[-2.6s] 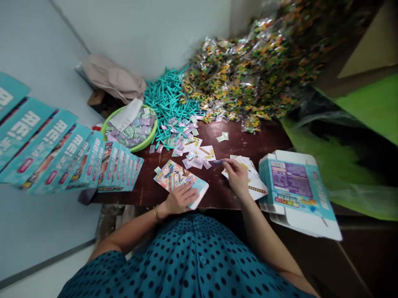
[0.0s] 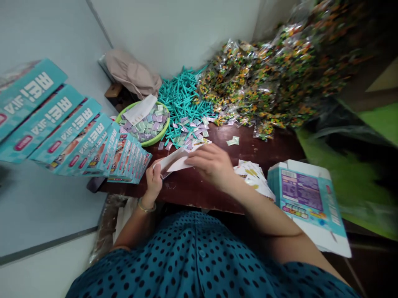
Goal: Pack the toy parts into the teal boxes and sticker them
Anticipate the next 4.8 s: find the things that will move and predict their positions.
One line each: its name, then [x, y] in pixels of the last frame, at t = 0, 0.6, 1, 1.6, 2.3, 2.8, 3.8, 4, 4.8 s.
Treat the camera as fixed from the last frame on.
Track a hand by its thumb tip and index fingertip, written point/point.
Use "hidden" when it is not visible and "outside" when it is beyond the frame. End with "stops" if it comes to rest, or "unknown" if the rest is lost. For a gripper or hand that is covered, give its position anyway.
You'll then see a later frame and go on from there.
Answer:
teal toy box: [173, 161] [182, 159] [189, 165] stops
black plastic toy parts: hidden hidden hidden [203, 151] [189, 147] [195, 152] [187, 161] [192, 166] [194, 160]
bag of colourful toy pieces: hidden hidden hidden [257, 124] [179, 150] [182, 153] [197, 158] [200, 156] [202, 162]
teal plastic stick: hidden hidden hidden hidden hidden [209, 119] [195, 175] [202, 195] [200, 203]
left hand: [159, 162]/[166, 160] [190, 181]/[194, 172] [215, 162]/[216, 160] [197, 142]/[204, 144] [180, 149]/[182, 145] [183, 153]/[184, 151] [199, 164]/[193, 158] [195, 156]/[192, 155] [195, 159]/[194, 154]
right hand: [185, 164]/[181, 165] [306, 134]/[313, 137] unknown

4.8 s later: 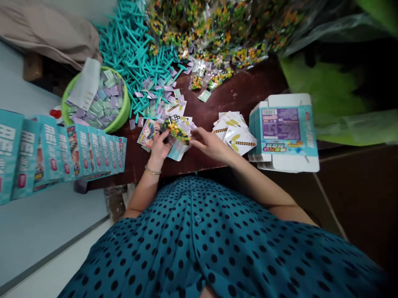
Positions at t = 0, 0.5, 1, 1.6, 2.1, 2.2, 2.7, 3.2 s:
teal toy box: [162, 140] [162, 140] [162, 140] [162, 141] [164, 137] [160, 138] [165, 132] [173, 138]
black plastic toy parts: [168, 132] [162, 138] [176, 154] [205, 149] hidden hidden hidden hidden
bag of colourful toy pieces: [177, 132] [174, 140] [174, 144] [209, 141] [185, 143] [181, 146] hidden hidden
teal plastic stick: [188, 171] [189, 173] [174, 141] [204, 138] hidden hidden hidden hidden
left hand: [169, 131]/[166, 126] [166, 140]/[163, 135] [172, 145]/[168, 138] [187, 160]/[181, 142] [175, 152]/[177, 141] [173, 151]/[173, 140] [136, 126]/[148, 121] [160, 134]/[161, 130]
right hand: [191, 148]/[190, 142] [195, 178]/[196, 179] [181, 149]/[178, 144] [208, 147]/[208, 142] [178, 140]/[177, 134] [175, 136]/[174, 130] [181, 131]/[181, 109] unknown

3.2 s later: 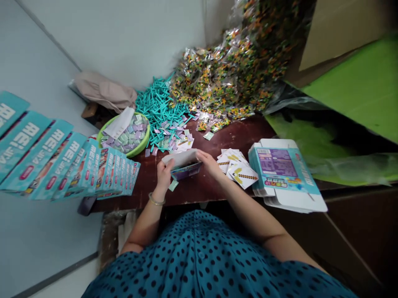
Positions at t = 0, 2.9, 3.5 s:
pile of wing sticker cards: [238, 167] [238, 167] [231, 158]
left hand: [173, 159]/[173, 157] [139, 165]/[139, 144] [199, 153]/[201, 146]

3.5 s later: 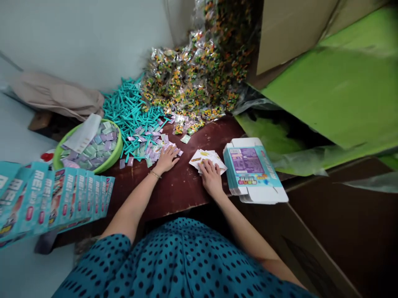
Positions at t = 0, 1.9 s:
stack of teal boxes: [53, 197] [50, 165]
left hand: [178, 159]/[179, 151] [90, 234]/[83, 224]

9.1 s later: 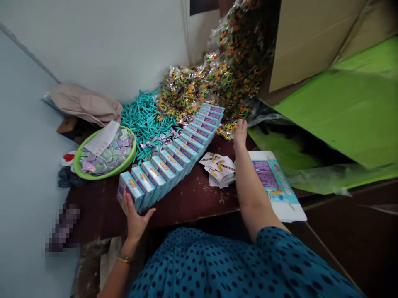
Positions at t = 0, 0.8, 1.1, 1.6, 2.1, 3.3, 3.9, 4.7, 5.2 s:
white label sheet: [103, 137] [103, 137] [103, 137] [85, 136] [166, 254] [172, 235] [179, 233] [173, 244] [167, 244]
left hand: [154, 206]/[126, 191] [91, 230]/[85, 227] [86, 178]/[90, 175] [73, 141]/[76, 148] [132, 264]/[138, 254] [161, 241]/[161, 231] [160, 226]/[160, 230] [153, 231]/[155, 234] [144, 232]/[147, 237]
right hand: [241, 119]/[239, 117] [209, 188]/[208, 184] [196, 210]/[197, 206] [193, 207]/[192, 204] [173, 240]/[168, 226] [179, 241]/[181, 240] [187, 224]/[189, 228] [167, 236]/[162, 221] [159, 247]/[152, 240]

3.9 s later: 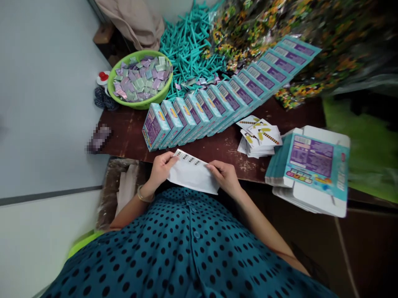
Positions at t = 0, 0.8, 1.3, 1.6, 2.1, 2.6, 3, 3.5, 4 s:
white label sheet: [193, 172] [186, 177] [180, 175] [176, 177] [174, 172] [165, 161] [162, 156] [164, 161] [173, 163]
small barcode sticker: hidden hidden [171, 164] [169, 153] [164, 122] [167, 114] [169, 109] [187, 98] hidden
left hand: [179, 158]/[178, 162] [172, 159]/[172, 164] [164, 157]/[165, 163] [163, 159]/[163, 166] [153, 157]/[153, 165] [142, 149]/[144, 156] [142, 147]/[144, 151] [145, 151]/[148, 154] [151, 153]/[154, 156]
right hand: [207, 166]/[205, 171] [186, 165]/[184, 153] [176, 171]/[172, 162] [172, 169]/[171, 150] [159, 128]/[166, 95] [158, 114]/[155, 87] [165, 112]/[167, 90] [181, 100]/[184, 97] [159, 129]/[159, 125]

